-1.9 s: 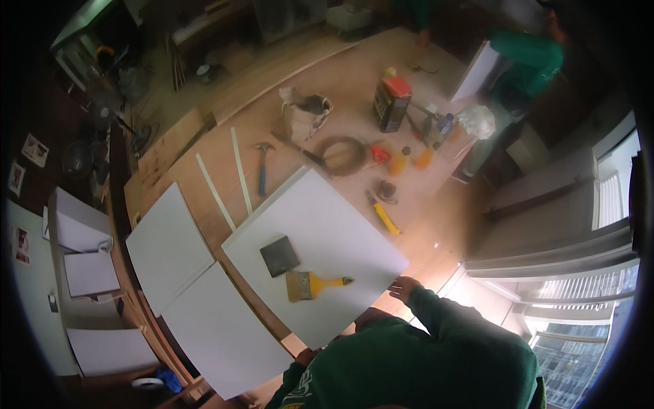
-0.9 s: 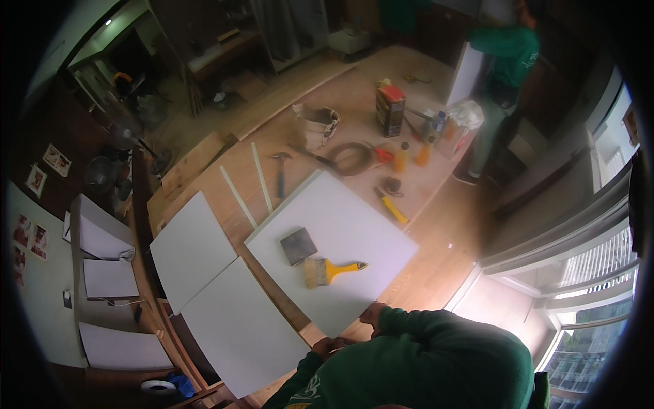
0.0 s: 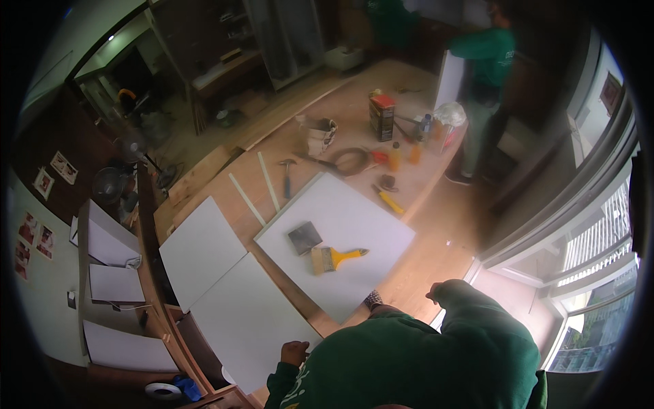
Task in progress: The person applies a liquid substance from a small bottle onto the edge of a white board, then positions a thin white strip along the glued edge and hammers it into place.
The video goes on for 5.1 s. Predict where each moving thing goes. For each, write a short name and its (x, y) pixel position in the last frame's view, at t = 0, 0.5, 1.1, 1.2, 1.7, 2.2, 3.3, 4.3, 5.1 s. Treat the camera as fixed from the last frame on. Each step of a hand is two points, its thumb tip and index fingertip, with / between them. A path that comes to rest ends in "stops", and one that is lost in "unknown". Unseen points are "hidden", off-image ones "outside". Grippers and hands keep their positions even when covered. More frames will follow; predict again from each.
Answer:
left hand: (311, 347)/(305, 349) (318, 319)/(323, 324) (388, 238)/(408, 237) (408, 231)/(417, 229) (431, 242)/(431, 238) (453, 184)/(442, 180) (494, 173)/(483, 173) (384, 262)/(381, 278) (356, 249)/(352, 247)
right hand: (427, 299)/(434, 301) (380, 304)/(386, 302) (384, 238)/(386, 260) (396, 233)/(393, 242) (461, 211)/(453, 195) (465, 295)/(467, 292) (470, 285)/(471, 286) (462, 269)/(464, 274) (473, 275)/(472, 277)

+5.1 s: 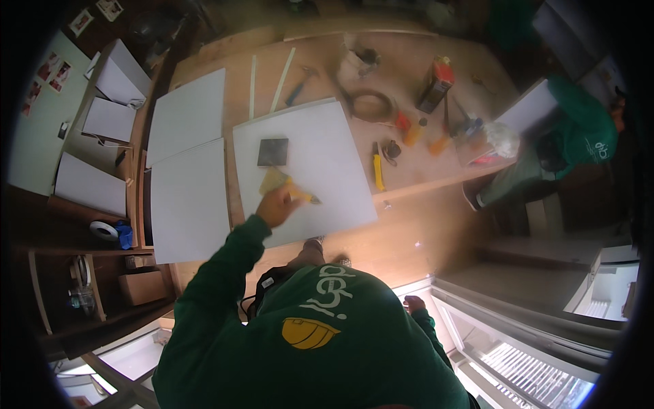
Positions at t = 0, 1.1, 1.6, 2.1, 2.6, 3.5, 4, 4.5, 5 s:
claw hammer with blue handle: (299, 86) (296, 78) (296, 76) (329, 218) (313, 278) (230, 264) (238, 263) (243, 257) (256, 260)
left hand: (298, 198)/(298, 193) (295, 93)/(285, 91) (297, 96)/(293, 99) (318, 254)/(315, 249) (282, 230)/(289, 221) (283, 228)/(298, 217) (283, 227)/(298, 216) unknown
right hand: (405, 297)/(404, 298) (386, 321)/(388, 320) (386, 299)/(381, 312) (346, 233)/(342, 228) (327, 277)/(320, 275) (241, 265)/(239, 265) (249, 263)/(248, 263) (256, 261)/(252, 263) (257, 254)/(259, 250)

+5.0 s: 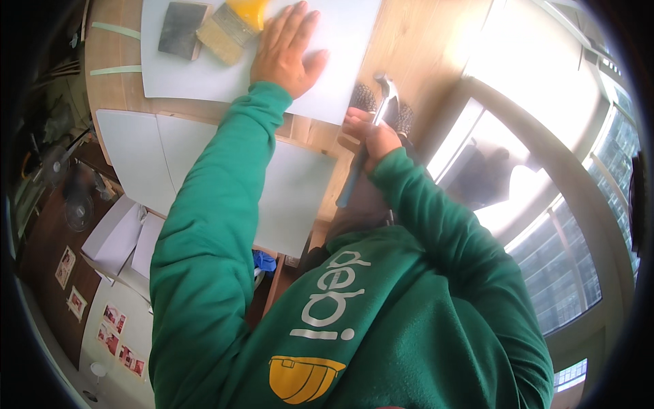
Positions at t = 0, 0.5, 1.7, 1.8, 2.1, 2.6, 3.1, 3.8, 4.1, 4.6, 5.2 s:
claw hammer with blue handle: (369, 137) (357, 135) (354, 117) (354, 117) (350, 116) (362, 133) (356, 140) (371, 159) (358, 173) (362, 164) (405, 63)
left hand: (325, 49)/(319, 11) (315, 51)/(313, 13) stops
right hand: (353, 121)/(348, 114) (343, 125)/(338, 115) (335, 105)/(339, 100) (334, 106)/(338, 101) (333, 106)/(339, 101) (347, 118)/(344, 111) (337, 132)/(337, 120) (359, 143)/(355, 148) (354, 156)/(343, 175) (358, 148)/(351, 162) (404, 48)/(383, 64)

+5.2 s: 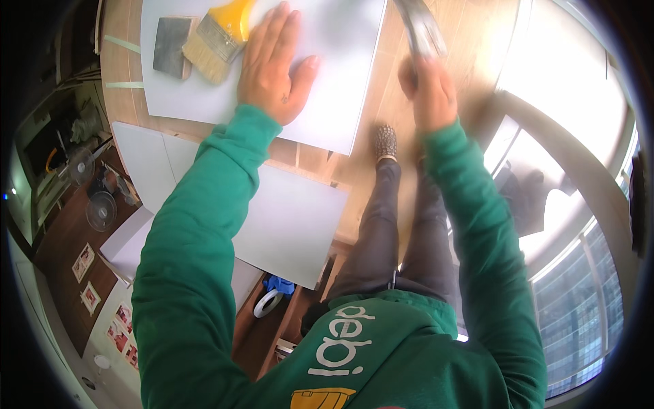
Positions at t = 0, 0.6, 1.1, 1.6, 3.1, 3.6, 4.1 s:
claw hammer with blue handle: (429, 72) (394, 53) (369, 121) (388, 93) (368, 119) outside (404, 42)
left hand: (315, 57)/(304, 13) (314, 57)/(305, 13) (307, 56)/(291, 15) (294, 55)/(285, 17) (292, 54)/(291, 16) (298, 56)/(295, 15) (298, 60)/(293, 19)
right hand: (426, 51)/(403, 75) (391, 39)/(380, 63) (365, 110)/(364, 126) (390, 96)/(379, 111) (368, 116)/(368, 122) outside (406, 48)/(401, 48)

